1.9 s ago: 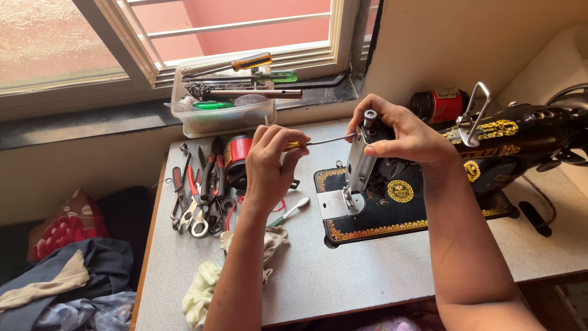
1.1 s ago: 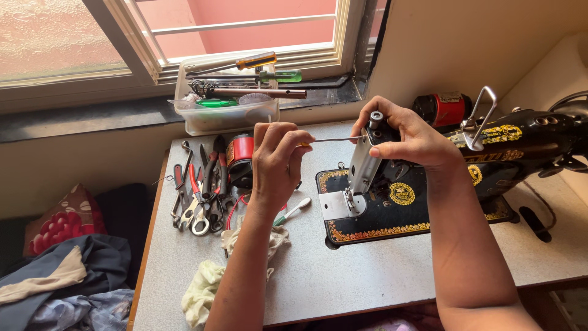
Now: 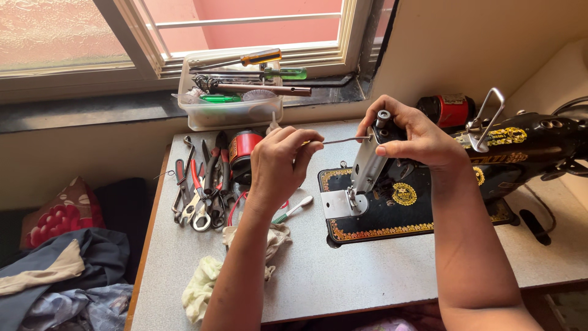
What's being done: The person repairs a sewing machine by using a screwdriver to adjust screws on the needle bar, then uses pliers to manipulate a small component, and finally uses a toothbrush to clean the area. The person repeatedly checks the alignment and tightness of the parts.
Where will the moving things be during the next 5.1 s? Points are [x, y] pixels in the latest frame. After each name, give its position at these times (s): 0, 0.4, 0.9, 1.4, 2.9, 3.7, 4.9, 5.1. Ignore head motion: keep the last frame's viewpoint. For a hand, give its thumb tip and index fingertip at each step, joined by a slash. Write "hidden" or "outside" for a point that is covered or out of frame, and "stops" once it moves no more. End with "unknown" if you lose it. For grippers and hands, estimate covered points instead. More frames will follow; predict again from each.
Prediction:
small yellow-handled screwdriver: [325, 143] [325, 143] [321, 142] [322, 141] [319, 144] [318, 148] [355, 140] [359, 132]
left hand: [321, 142]/[318, 139] [320, 142]/[317, 139] [314, 139]/[309, 136] [315, 143]/[307, 138] [307, 145]/[296, 136] [312, 154]/[298, 150] [365, 133]/[358, 135] [367, 128]/[356, 139]

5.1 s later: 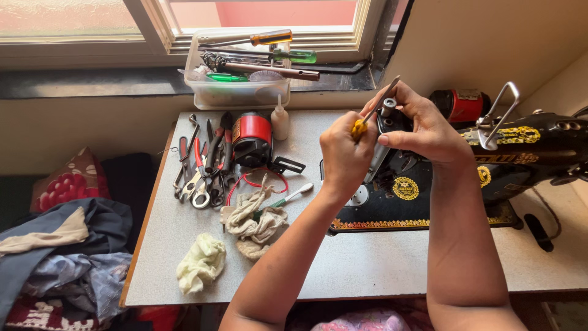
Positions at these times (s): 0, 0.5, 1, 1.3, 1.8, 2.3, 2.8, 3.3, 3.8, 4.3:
small yellow-handled screwdriver: [366, 120] [342, 131] [359, 126] [316, 137] [315, 140] [312, 146] [310, 161] [312, 173] stops
tiny metal screw: hidden [378, 122] hidden hidden hidden hidden hidden [301, 151] stops
left hand: [374, 117]/[362, 127] [372, 128]/[373, 120] [371, 115]/[363, 131] [324, 118]/[332, 123] [316, 147]/[314, 140] [302, 144]/[304, 146] [313, 165]/[308, 159] [309, 178]/[307, 170] stops
right hand: [383, 140]/[373, 106] [384, 139]/[384, 89] [383, 140]/[381, 95] [384, 138]/[380, 100] [383, 141]/[377, 107] [382, 140]/[375, 109] [378, 135]/[372, 104] [376, 135]/[368, 106] stops

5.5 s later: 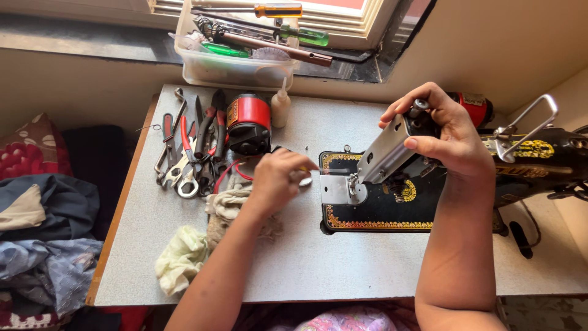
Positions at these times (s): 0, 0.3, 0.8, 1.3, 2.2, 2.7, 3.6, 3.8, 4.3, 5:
left hand: [311, 173]/[316, 171] [315, 172]/[320, 167] [318, 173]/[322, 167] [324, 175]/[324, 171] [317, 172]/[313, 171] [327, 176]/[322, 174] [323, 176]/[321, 174] [324, 174]/[322, 172] [328, 173]/[325, 172] [327, 178]/[321, 176]
right hand: [411, 143]/[404, 111] [407, 139]/[401, 107] [410, 140]/[404, 108] [410, 141]/[403, 111] [426, 128]/[432, 100] [376, 190]/[383, 166] [357, 184]/[369, 143] [358, 185]/[369, 142] [359, 186]/[366, 143] [361, 189]/[361, 144]

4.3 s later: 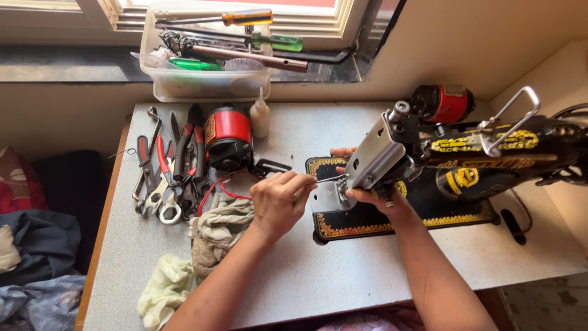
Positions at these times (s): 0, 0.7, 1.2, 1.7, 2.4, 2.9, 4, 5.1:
left hand: [315, 182]/[312, 181] [315, 186]/[309, 184] [309, 183]/[320, 175] [307, 186]/[329, 174] [320, 184]/[324, 181] [305, 188]/[305, 178] [309, 182]/[324, 172] [313, 181]/[323, 174]

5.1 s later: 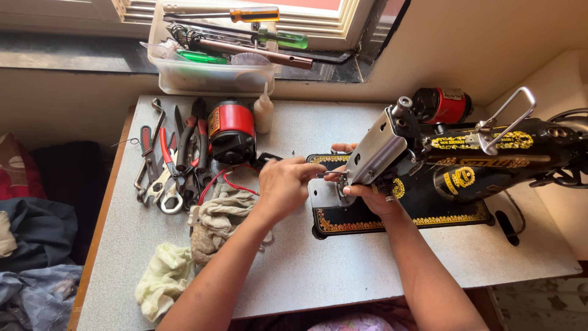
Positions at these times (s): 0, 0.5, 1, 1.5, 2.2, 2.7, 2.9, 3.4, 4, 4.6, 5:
left hand: [312, 174]/[323, 168] [317, 179]/[324, 163] [318, 179]/[316, 173] [301, 168]/[287, 171] [301, 173]/[301, 184] [300, 176]/[300, 169] [299, 177]/[299, 172] [300, 167]/[299, 167] [298, 174]/[295, 190] [303, 178]/[302, 169] [302, 174]/[299, 171]
right hand: [343, 191]/[351, 143] [344, 188]/[351, 142] [329, 200]/[318, 203] [331, 173]/[328, 171] stops

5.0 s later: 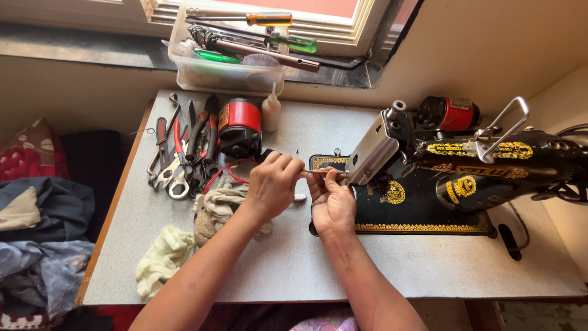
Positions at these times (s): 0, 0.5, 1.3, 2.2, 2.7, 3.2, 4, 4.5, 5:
small yellow-handled screwdriver: [311, 172] [309, 171] [310, 170] [310, 172] [310, 171] [309, 171] [312, 181] [293, 163] [286, 178]
left hand: [302, 172]/[299, 168] [302, 170]/[301, 172] [301, 173]/[296, 169] [305, 178]/[298, 171] [301, 174]/[300, 165] [305, 170]/[298, 166] [311, 177]/[306, 195] [291, 168]/[282, 167] [289, 171]/[280, 172]
right hand: [333, 170]/[329, 170] [331, 170]/[330, 170] [334, 167]/[329, 168] [332, 168]/[329, 164] [335, 168]/[331, 164] [334, 167]/[331, 166] [336, 167]/[334, 170] [323, 184]/[317, 183] [367, 184]/[373, 183]

